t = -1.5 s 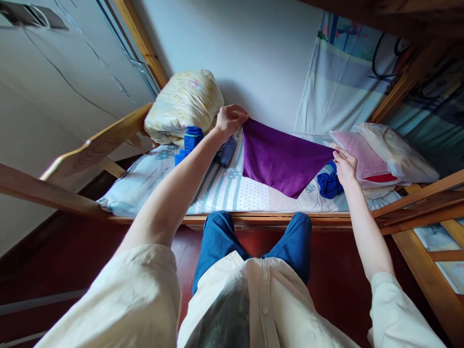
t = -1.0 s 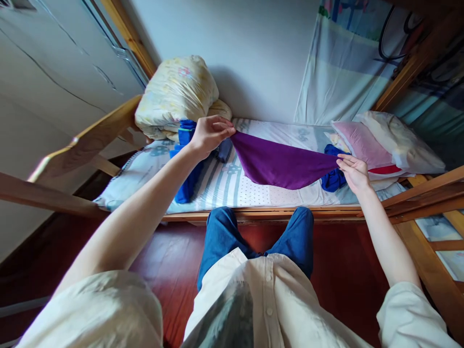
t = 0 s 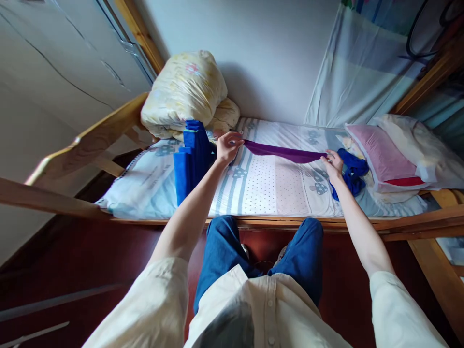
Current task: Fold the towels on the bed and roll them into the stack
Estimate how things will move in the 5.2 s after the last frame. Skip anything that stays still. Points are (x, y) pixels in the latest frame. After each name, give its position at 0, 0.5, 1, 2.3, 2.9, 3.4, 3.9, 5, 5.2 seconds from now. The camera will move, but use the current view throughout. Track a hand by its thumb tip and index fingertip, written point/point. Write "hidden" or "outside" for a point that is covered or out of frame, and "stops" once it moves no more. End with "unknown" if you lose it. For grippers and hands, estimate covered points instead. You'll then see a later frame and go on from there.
purple towel: (284, 154) (277, 186) (276, 189) (275, 188) (274, 188) (274, 188) (274, 185) (272, 186) (274, 181)
left hand: (244, 140)/(241, 137) (251, 205)/(249, 200) (246, 210)/(244, 206) (252, 176)/(248, 175) (251, 169)/(248, 166) (250, 190)/(245, 184) (274, 202)/(275, 194) (255, 164)/(257, 164) (269, 174)/(269, 168)
right hand: (320, 156)/(324, 151) (299, 208)/(301, 207) (300, 210)/(304, 210) (298, 206)/(303, 208) (298, 206)/(302, 209) (297, 207)/(302, 209) (281, 198)/(281, 191) (282, 187)/(284, 180) (282, 188)/(284, 180)

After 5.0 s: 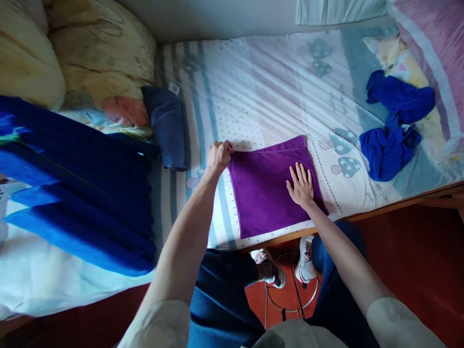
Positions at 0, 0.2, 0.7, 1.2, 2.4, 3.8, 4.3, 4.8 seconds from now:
purple towel: (273, 188) (274, 185) (274, 185) (274, 185) (274, 185) (280, 195) (287, 207) (284, 219)
left hand: (232, 150)/(234, 149) (260, 165)/(257, 153) (250, 168)/(240, 154) (278, 213)/(274, 196) (242, 161)/(230, 149) unknown
right hand: (288, 181)/(289, 166) (288, 182)/(289, 166) (289, 152)/(296, 137) (298, 207)/(297, 190) (292, 152)/(296, 137) (326, 208)/(324, 209) (324, 211)/(324, 215) (327, 218)/(328, 224)

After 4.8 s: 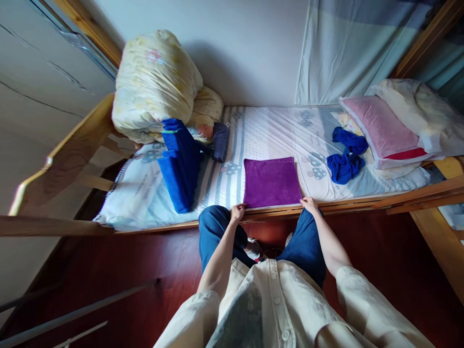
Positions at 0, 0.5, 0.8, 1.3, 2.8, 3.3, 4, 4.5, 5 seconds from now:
left hand: (246, 205)/(247, 205) (245, 203)/(246, 201) (246, 199)/(246, 198) (246, 197)/(244, 198) (243, 199)/(241, 201) (242, 199)/(240, 197) (249, 203)/(252, 197) (245, 210)/(250, 204) (243, 207)/(246, 202)
right hand: (300, 200)/(301, 204) (297, 201)/(297, 197) (297, 197)/(297, 196) (296, 193)/(297, 193) (296, 194)/(296, 197) (301, 193)/(301, 191) (292, 200)/(288, 195) (295, 204)/(289, 201) (294, 200)/(292, 198)

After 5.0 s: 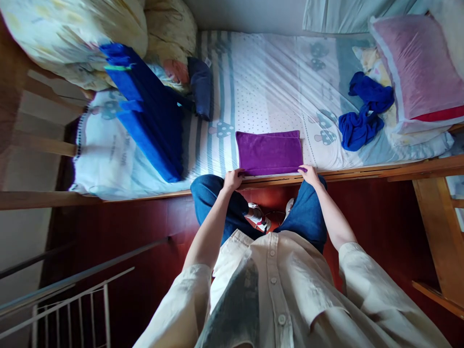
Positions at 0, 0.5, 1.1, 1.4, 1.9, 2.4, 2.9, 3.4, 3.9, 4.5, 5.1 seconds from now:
right hand: (298, 169)/(296, 166) (298, 163)/(298, 163) (300, 160)/(299, 161) (299, 161)/(298, 161) (297, 162)/(298, 165) (304, 165)/(302, 160) (297, 171)/(292, 161) (297, 163)/(292, 160) (299, 170)/(294, 166) (296, 160)/(298, 163) (295, 158)/(300, 165)

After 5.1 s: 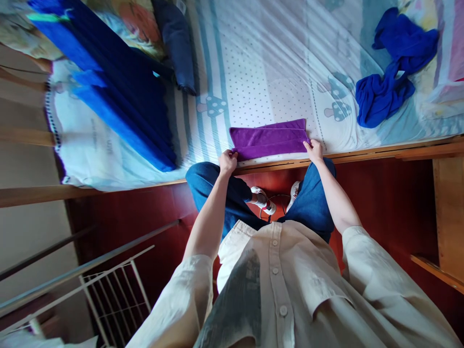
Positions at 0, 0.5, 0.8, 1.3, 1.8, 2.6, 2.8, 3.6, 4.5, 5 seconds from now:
purple towel: (270, 139) (270, 140) (270, 141) (270, 140) (272, 148) (273, 145) (274, 145) (276, 143) (239, 109) (171, 44)
left hand: (235, 152)/(235, 152) (236, 154)/(236, 155) (237, 155)/(234, 146) (247, 154)/(251, 142) (241, 162)/(251, 152) (236, 139)/(237, 145) (236, 139)/(236, 143) (256, 149)/(254, 152) (188, 93)/(175, 78) (190, 96)/(175, 88)
right hand: (302, 139)/(306, 147) (303, 141)/(304, 146) (311, 144)/(309, 136) (301, 145)/(294, 136) (306, 154)/(297, 147) (305, 133)/(305, 139) (305, 133)/(306, 139) (286, 147)/(286, 135) (182, 103)/(190, 94) (37, 8)/(76, 1)

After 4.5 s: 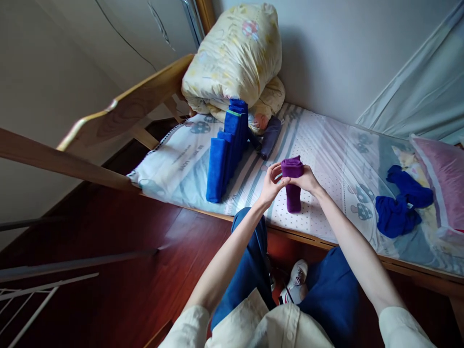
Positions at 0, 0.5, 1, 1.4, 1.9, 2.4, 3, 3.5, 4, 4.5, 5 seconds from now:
purple towel: (293, 185) (270, 138) (262, 129) (261, 128) (262, 130) (262, 140) stops
blue towel: (396, 217) (396, 217) (396, 217) (396, 217) (396, 217) (396, 217) (396, 217) (397, 220) (368, 267) (378, 286) (373, 314)
left hand: (292, 178)/(283, 165) (268, 167)/(262, 159) (259, 160)/(252, 152) (259, 160)/(252, 153) (260, 161)/(246, 148) (299, 230)/(308, 213) (299, 230)/(308, 224) (298, 229)/(306, 224) (311, 289)/(320, 279) (352, 312)/(355, 305) (336, 313)/(352, 318)
right hand: (281, 179)/(284, 174) (249, 126)/(258, 124) (255, 118)/(252, 122) (244, 126)/(251, 122) (245, 134)/(258, 118) (310, 181)/(322, 174) (370, 240)/(369, 232) (376, 231)/(375, 226) (356, 304)/(351, 298) (370, 312)/(362, 305) outside

